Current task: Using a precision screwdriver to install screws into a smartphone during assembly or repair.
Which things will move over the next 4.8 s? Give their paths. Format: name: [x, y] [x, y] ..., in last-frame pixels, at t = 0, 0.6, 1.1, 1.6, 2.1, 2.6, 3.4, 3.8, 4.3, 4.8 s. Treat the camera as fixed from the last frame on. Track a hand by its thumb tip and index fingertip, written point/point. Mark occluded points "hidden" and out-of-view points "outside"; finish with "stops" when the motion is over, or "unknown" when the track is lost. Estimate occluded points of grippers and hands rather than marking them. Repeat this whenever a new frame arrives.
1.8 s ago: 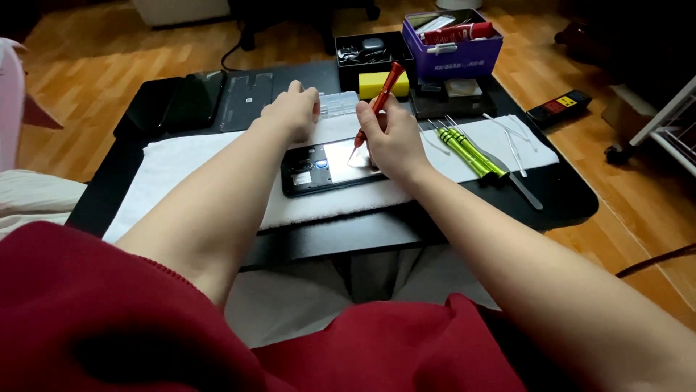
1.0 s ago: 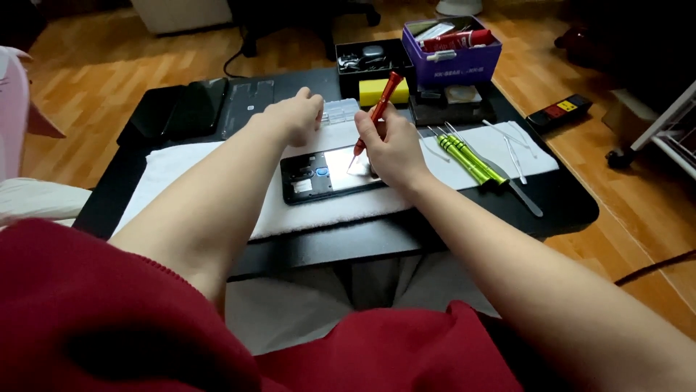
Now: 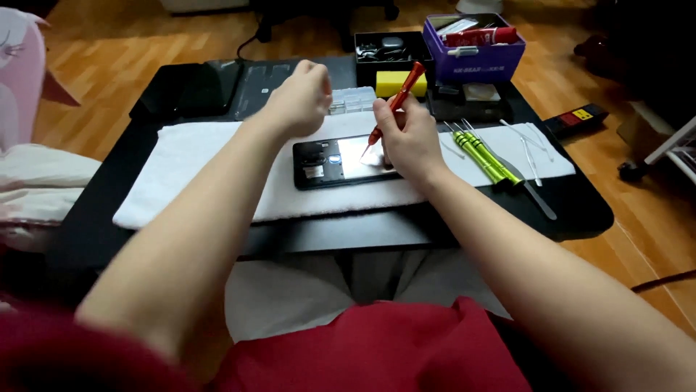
red precision screwdriver: [395, 105] [351, 103] [346, 111] [328, 104] [295, 91] [280, 107] [284, 112] [284, 111] [285, 111] [276, 114]
left hand: [331, 98]/[330, 97] [300, 153]/[294, 142] [301, 158]/[298, 147] [297, 160]/[293, 142] [280, 145]/[286, 135] [269, 150]/[288, 135] [264, 157]/[270, 124] [301, 152]/[295, 140] [300, 149]/[300, 146] [297, 142]/[289, 132]
right hand: [378, 100]/[381, 116] [333, 95]/[333, 110] [324, 115]/[327, 121] [306, 114]/[311, 121] [280, 109]/[292, 112] [270, 124]/[276, 127] [271, 129]/[278, 128] [266, 129]/[281, 129] [284, 128]/[278, 121] [265, 132]/[273, 127]

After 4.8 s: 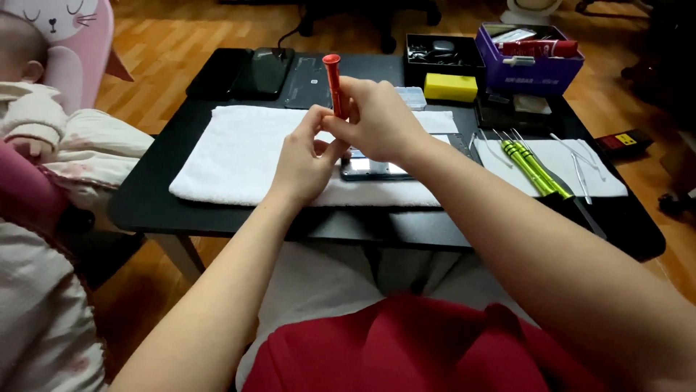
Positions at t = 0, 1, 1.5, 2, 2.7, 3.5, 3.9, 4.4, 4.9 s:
red precision screwdriver: [337, 105] [340, 101] [342, 101] [344, 104] [343, 104] [338, 100] [342, 100] [351, 105] [358, 100]
left hand: [353, 134]/[345, 124] [343, 127]/[355, 128] [340, 138]/[344, 113] [352, 131]/[362, 128] [349, 140]/[347, 130] [345, 135]/[348, 127] [343, 129]/[354, 128] [358, 132]/[363, 131] [315, 133]/[337, 120]
right hand: [325, 121]/[332, 117] [330, 118]/[334, 108] [330, 115]/[334, 109] [330, 121]/[330, 116] [324, 121]/[339, 122] [318, 112]/[336, 115] [331, 107]/[339, 110] [336, 116]/[350, 114] [339, 113]/[362, 118]

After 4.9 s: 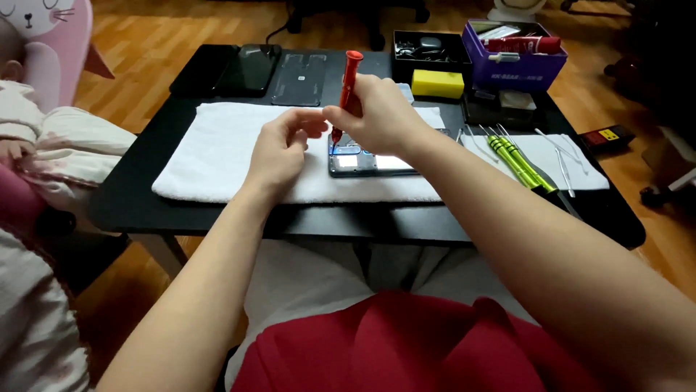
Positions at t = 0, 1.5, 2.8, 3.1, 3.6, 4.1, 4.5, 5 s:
red precision screwdriver: [346, 97] [441, 109] stops
left hand: [303, 130]/[325, 117] [373, 106]/[372, 97] [359, 109]/[362, 104] [359, 110]/[360, 101] [350, 112]/[358, 100] [353, 111]/[363, 98] [356, 109]/[358, 100] [352, 116]/[364, 102]
right hand: [327, 110]/[350, 115] [429, 101]/[425, 113] [424, 103]/[422, 118] [424, 105]/[422, 117] [425, 103]/[421, 116] [422, 107]/[420, 118] [425, 105]/[421, 113] [426, 106]/[422, 112]

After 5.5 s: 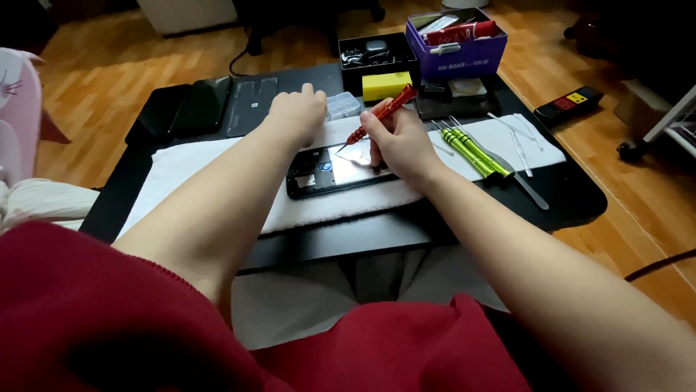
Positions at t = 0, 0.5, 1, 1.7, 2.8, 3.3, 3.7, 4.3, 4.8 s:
red precision screwdriver: [378, 118] [377, 118] [376, 117] [376, 117] [376, 106] [375, 107] [347, 96] [300, 121] [297, 126]
small clear plastic screw box: [341, 106] [341, 107] [340, 106] [321, 103] stops
left hand: [307, 128]/[314, 115] [312, 122]/[318, 112] [312, 123]/[321, 109] [318, 109]/[325, 103] [326, 147]/[320, 130] [329, 149]/[325, 135] [324, 150]/[314, 140] [312, 185]/[308, 167] [284, 178]/[302, 154]
right hand: [363, 113]/[362, 122] [361, 115]/[359, 123] [361, 115]/[360, 123] [358, 113]/[359, 128] [353, 106]/[355, 114] [351, 108]/[353, 117] [325, 107]/[332, 116] [289, 146]/[293, 148] [289, 155]/[289, 153]

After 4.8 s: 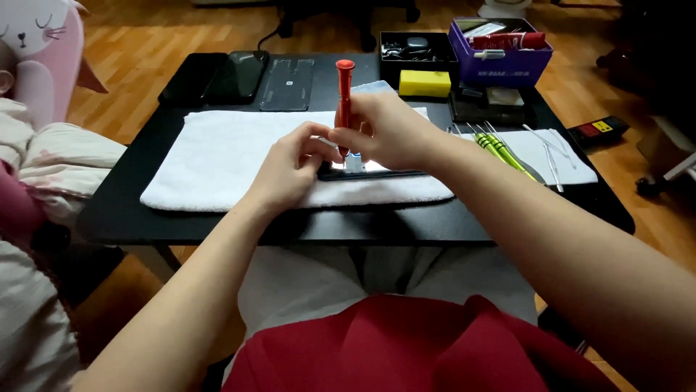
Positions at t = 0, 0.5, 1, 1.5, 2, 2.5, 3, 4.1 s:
left hand: [317, 159]/[340, 139] [326, 158]/[341, 144] [366, 154]/[347, 148] [351, 142]/[353, 144] [356, 146]/[348, 138] [349, 140]/[356, 145] [350, 147]/[332, 145] [340, 140]/[350, 143]
right hand: [332, 136]/[330, 135] [332, 139]/[335, 139] [328, 132]/[345, 137] [337, 120]/[335, 115] [333, 123]/[348, 125] [340, 128]/[339, 128] [313, 131]/[338, 132] [336, 124]/[331, 126]

